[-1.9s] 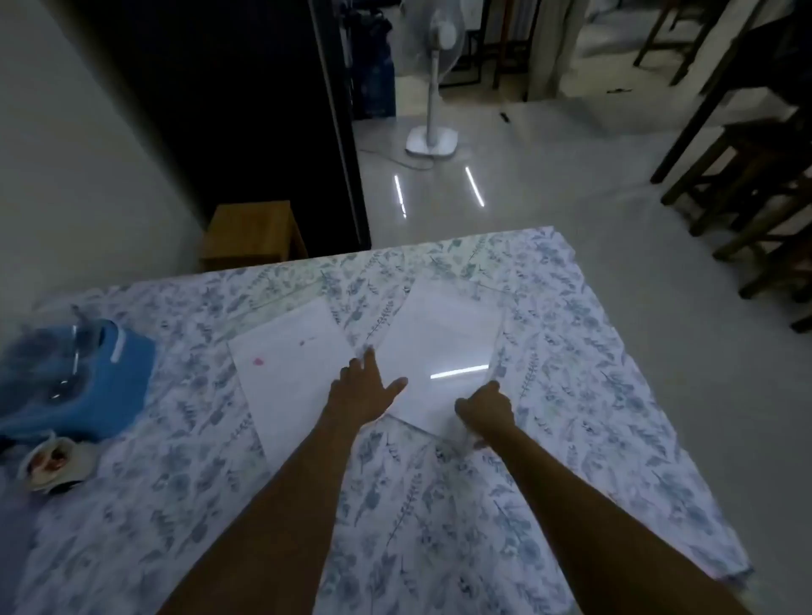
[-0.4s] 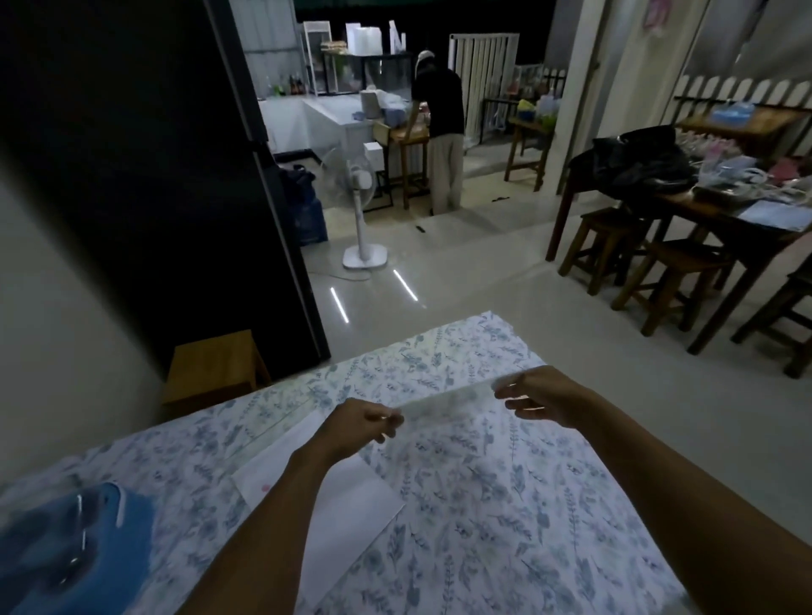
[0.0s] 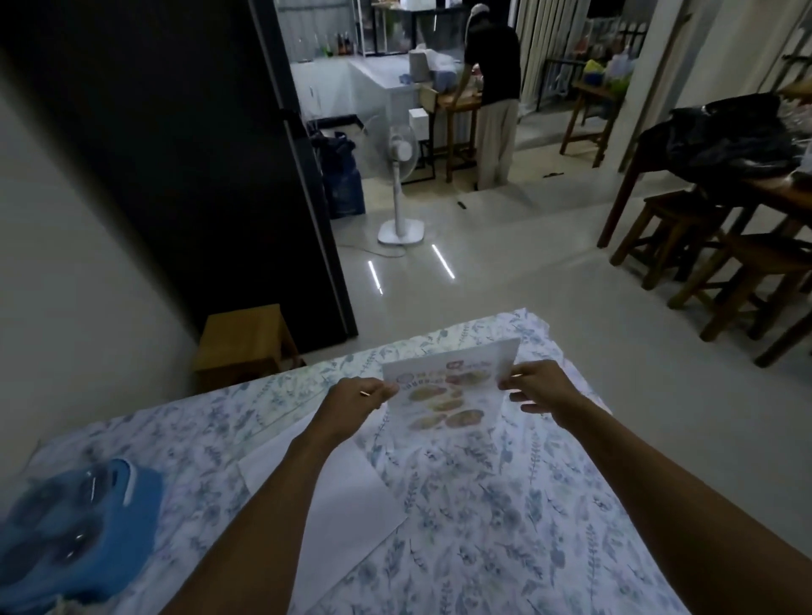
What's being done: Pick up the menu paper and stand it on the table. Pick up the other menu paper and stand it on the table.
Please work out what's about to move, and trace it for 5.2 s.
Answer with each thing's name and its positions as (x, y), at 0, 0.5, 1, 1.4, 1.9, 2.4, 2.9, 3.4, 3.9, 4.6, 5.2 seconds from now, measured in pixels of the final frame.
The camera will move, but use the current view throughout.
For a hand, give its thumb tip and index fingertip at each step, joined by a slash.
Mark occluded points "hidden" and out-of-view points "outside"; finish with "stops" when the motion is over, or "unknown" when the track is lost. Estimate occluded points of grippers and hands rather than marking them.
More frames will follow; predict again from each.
Thai food menu in clear stand: (448, 396) (445, 382) (441, 378) (441, 379) (442, 380) stops
Chinese food menu in clear stand: (325, 505) (325, 505) (325, 505) (325, 505) (325, 505) (325, 505) (325, 505) (325, 505) (325, 505) (302, 528) (300, 562)
left hand: (397, 383)/(393, 396) (392, 367)/(392, 384) (389, 358)/(388, 375) (388, 362)/(383, 379) (390, 365)/(380, 386) (396, 379)/(372, 373) (346, 453)/(329, 445) (293, 537)/(280, 535) (317, 578)/(290, 560) outside/(220, 597) outside/(199, 614)
right hand: (504, 383)/(501, 382) (494, 370)/(494, 374) (488, 366)/(487, 365) (484, 369)/(486, 367) (485, 370)/(488, 367) (490, 388)/(508, 379) (436, 450)/(448, 439) (367, 519)/(378, 497) (368, 537)/(392, 503) (392, 536)/(371, 527) (377, 538)/(378, 519)

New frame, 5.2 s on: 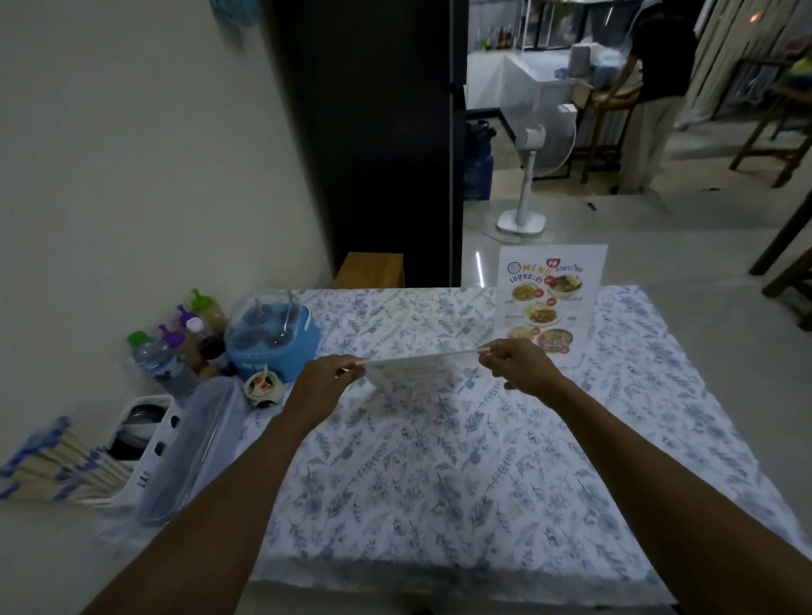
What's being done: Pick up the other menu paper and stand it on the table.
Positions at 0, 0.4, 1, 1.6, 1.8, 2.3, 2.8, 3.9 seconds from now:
Chinese food menu in clear stand: (422, 368) (417, 344) (414, 327) (414, 324) (414, 324) (415, 322) stops
left hand: (362, 370)/(366, 363) (361, 325)/(360, 333) (366, 313)/(368, 311) (370, 317)/(368, 319) (371, 317)/(368, 321) (372, 320)/(369, 322) (373, 324)/(370, 325) (409, 355)/(393, 320)
right hand: (481, 357)/(482, 353) (472, 323)/(471, 326) (462, 305)/(464, 306) (460, 310)/(461, 312) (460, 312)/(461, 314) (459, 317)/(461, 318) (460, 322)/(461, 324) (508, 347)/(519, 344)

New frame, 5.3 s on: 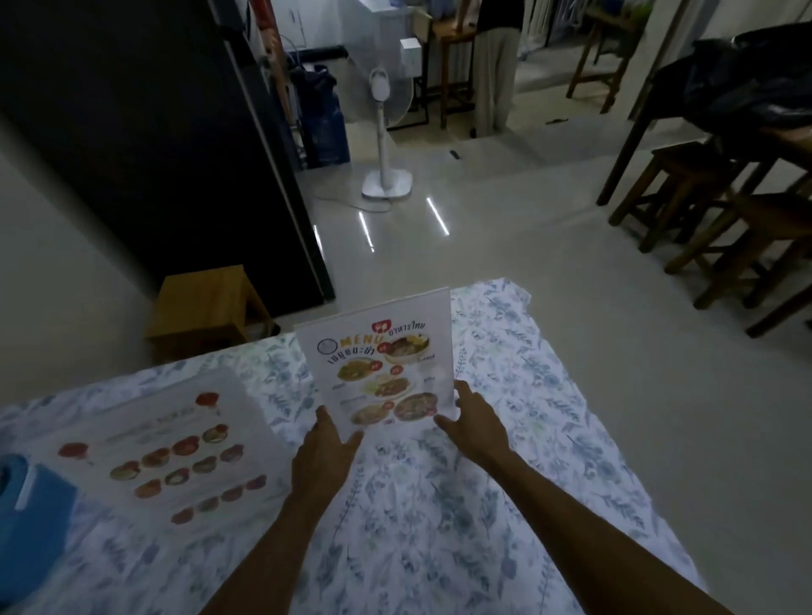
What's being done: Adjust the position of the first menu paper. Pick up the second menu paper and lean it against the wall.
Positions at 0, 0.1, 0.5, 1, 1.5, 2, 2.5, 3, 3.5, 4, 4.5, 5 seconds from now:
Thai food menu in clear stand: (383, 370) (384, 367) (428, 321) (475, 271) (469, 252) (468, 249) (473, 249) (473, 249) (473, 249) (473, 249) (473, 249) hidden
Chinese food menu in clear stand: (178, 467) (178, 467) (178, 467) (178, 467) (178, 467) (178, 467) (178, 467) (178, 467) (178, 467) (194, 431) (148, 357) (25, 352)
left hand: (361, 426)/(322, 403) (363, 419)/(330, 404) (404, 368)/(374, 359) (452, 317)/(423, 309) (452, 298)/(420, 286) (450, 302)/(422, 295) (444, 303)/(412, 299) (401, 404)/(368, 389) (154, 545)/(128, 535) (150, 480)/(130, 467) (100, 395)/(86, 386) outside
right hand: (432, 414)/(449, 386) (433, 401)/(448, 384) (471, 351)/(481, 345) (515, 305)/(523, 298) (512, 290)/(517, 280) (512, 292)/(517, 289) (503, 307)/(523, 288) (440, 388)/(464, 357) (246, 513)/(281, 451) (260, 437)/(265, 420) (206, 368)/(215, 351) (77, 368)/(94, 353)

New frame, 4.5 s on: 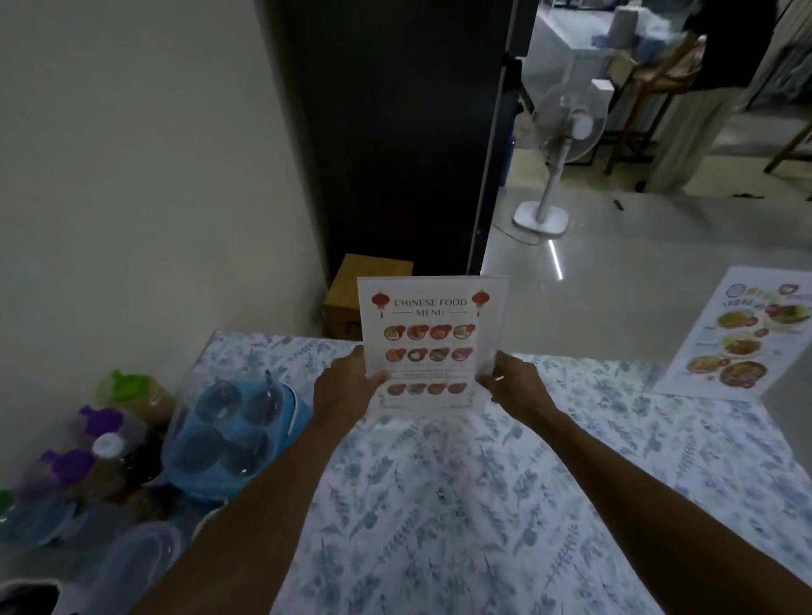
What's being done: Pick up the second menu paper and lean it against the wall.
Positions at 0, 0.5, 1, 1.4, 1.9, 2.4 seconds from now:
Chinese food menu in clear stand: (430, 346) (326, 306) (250, 302) (232, 300) stops
left hand: (394, 368)/(375, 354) (287, 326)/(273, 312) (217, 320)/(198, 311) (204, 324)/(183, 309) (193, 325)/(183, 335) (191, 337)/(178, 342)
right hand: (479, 375)/(482, 360) (362, 333)/(369, 323) (286, 322)/(289, 312) (268, 320)/(273, 313) (263, 321)/(267, 315) (262, 326)/(269, 316)

